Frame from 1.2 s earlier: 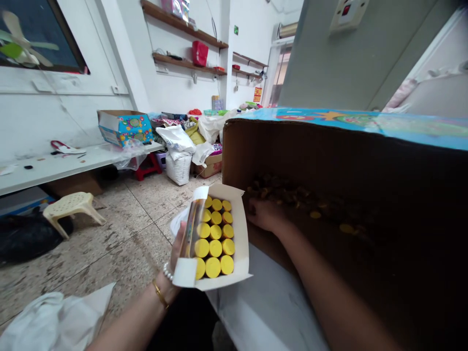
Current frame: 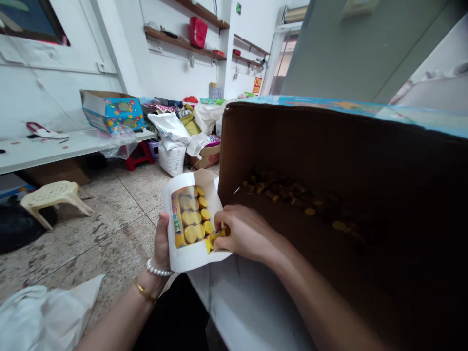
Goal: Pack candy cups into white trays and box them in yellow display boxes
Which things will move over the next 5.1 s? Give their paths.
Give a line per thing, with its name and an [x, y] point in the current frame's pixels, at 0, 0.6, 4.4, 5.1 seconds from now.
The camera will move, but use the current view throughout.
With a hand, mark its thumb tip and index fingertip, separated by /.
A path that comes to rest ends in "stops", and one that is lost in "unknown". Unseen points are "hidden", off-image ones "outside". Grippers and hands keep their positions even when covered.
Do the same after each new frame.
windowed candy display box: [193, 220] [198, 236] hidden [209, 251]
yellow candy cup: [218, 237] [225, 251] hidden [234, 258]
left hand: [165, 209]/[193, 198] [161, 221]/[195, 207] unknown
right hand: [216, 241]/[219, 233] [257, 199]/[252, 195] [228, 198]/[234, 192] [226, 193]/[233, 189]

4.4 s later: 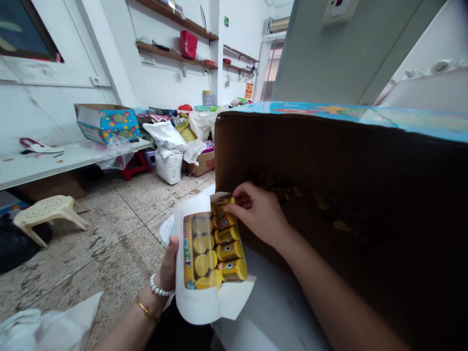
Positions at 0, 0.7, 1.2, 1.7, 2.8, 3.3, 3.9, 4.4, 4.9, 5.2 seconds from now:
windowed candy display box: hidden [210, 261] [212, 256] [228, 263] [221, 259] [218, 261] [221, 261] [218, 258] [222, 262] [219, 263]
yellow candy cup: hidden [235, 267] [237, 265] [253, 286] [250, 271] [250, 271] [251, 271] [254, 270] [256, 269] [257, 271]
yellow candy cup: [223, 207] [222, 207] [221, 206] [241, 214] [228, 207] [228, 207] [230, 208] [228, 208] [230, 208] hidden
yellow candy cup: hidden hidden hidden hidden [278, 217] [245, 287] [244, 288] [246, 282] [246, 285] [246, 287]
yellow candy cup: hidden hidden hidden hidden hidden hidden [266, 227] [242, 260] [239, 262] [240, 264]
right hand: [226, 205]/[232, 199] [224, 200]/[231, 195] [234, 198]/[237, 187] [314, 213]/[326, 206] [281, 220]/[272, 202] [260, 268]/[257, 257] [270, 239]/[260, 226] [248, 257]/[253, 244] unknown

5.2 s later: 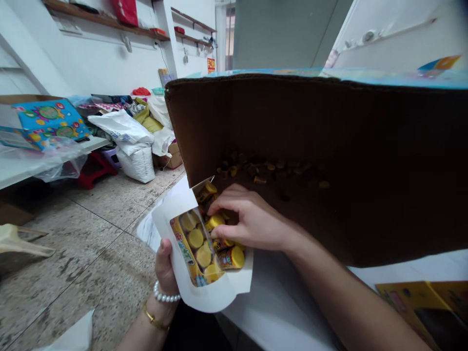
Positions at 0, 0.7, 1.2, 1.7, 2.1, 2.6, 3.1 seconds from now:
yellow candy cup: hidden hidden hidden [237, 192] [255, 176] [243, 174] [243, 176]
left hand: [168, 237]/[184, 214] [170, 240]/[185, 215] [172, 239]/[187, 222] [171, 238]/[186, 215] [172, 237]/[187, 218] [173, 230]/[194, 219] [170, 230]/[198, 215]
right hand: [211, 227]/[209, 213] [272, 199]/[270, 192] [249, 188]/[247, 180] [238, 194]/[238, 185] [241, 178]/[244, 181] [242, 179]/[236, 171] [242, 171]/[243, 170]

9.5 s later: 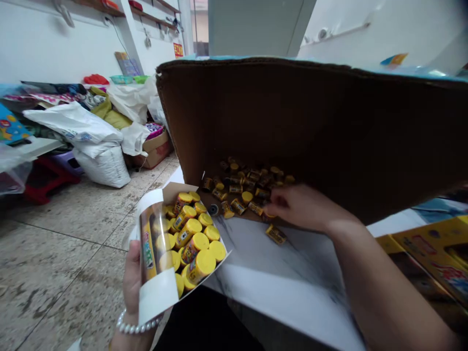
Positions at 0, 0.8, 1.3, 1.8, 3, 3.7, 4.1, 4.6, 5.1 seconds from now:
windowed candy display box: [179, 249] [153, 347] [126, 344] [131, 325] [146, 328] [152, 317] [154, 315] [155, 317] [142, 317]
yellow candy cup: [216, 252] [200, 337] [187, 323] [176, 311] hidden [192, 295] [194, 295] [189, 298] [183, 301]
yellow candy cup: [200, 267] outside outside [161, 345] hidden [188, 322] [191, 321] [183, 325] [175, 329]
yellow candy cup: [195, 248] [175, 336] [162, 326] [152, 317] hidden hidden hidden hidden hidden
yellow candy cup: [189, 232] [166, 308] [154, 301] [143, 295] hidden hidden hidden hidden hidden
yellow candy cup: [268, 214] [212, 269] outside outside hidden outside outside outside outside
yellow candy cup: [276, 234] [276, 234] [276, 234] hidden outside [154, 338] [158, 338] [163, 338] [132, 346]
yellow candy cup: hidden hidden hidden hidden hidden [188, 265] [214, 269] [214, 269] [218, 259]
yellow candy cup: hidden hidden hidden hidden hidden hidden [225, 204] [152, 311] [147, 294]
left hand: [139, 239]/[165, 219] [101, 319]/[137, 297] [67, 329]/[118, 289] [63, 320]/[138, 258] [84, 331]/[128, 286] [80, 327]/[132, 268] [84, 324]/[133, 267] [88, 325]/[142, 268] [76, 316]/[126, 275]
right hand: [265, 203]/[275, 204] [219, 273]/[215, 242] outside [253, 239]/[254, 234] outside/[160, 336] [213, 227]/[211, 217] [223, 210]/[224, 196] [169, 318]/[157, 303] [218, 266]/[218, 251]

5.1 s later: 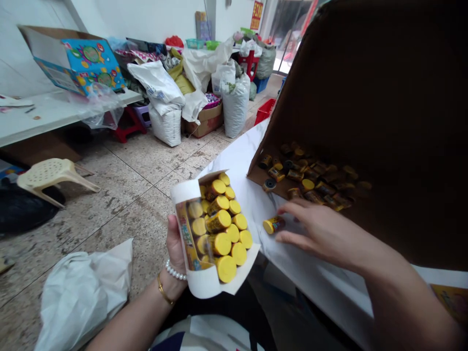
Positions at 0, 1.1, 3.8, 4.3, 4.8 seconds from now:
windowed candy display box: [214, 234] [215, 240] hidden hidden [232, 270]
yellow candy cup: [237, 253] [236, 265] hidden hidden [257, 300]
yellow candy cup: [222, 268] [219, 279] hidden hidden [243, 319]
yellow candy cup: [217, 245] [215, 253] hidden hidden [238, 288]
yellow candy cup: [273, 225] [246, 220] hidden hidden hidden
yellow candy cup: [218, 221] [219, 226] hidden hidden [232, 261]
yellow candy cup: hidden hidden [282, 195] [290, 191] [236, 219]
right hand: [273, 230]/[273, 219] [252, 224]/[250, 206] [300, 193]/[296, 191] [290, 196]/[288, 185] [245, 230]/[240, 213]

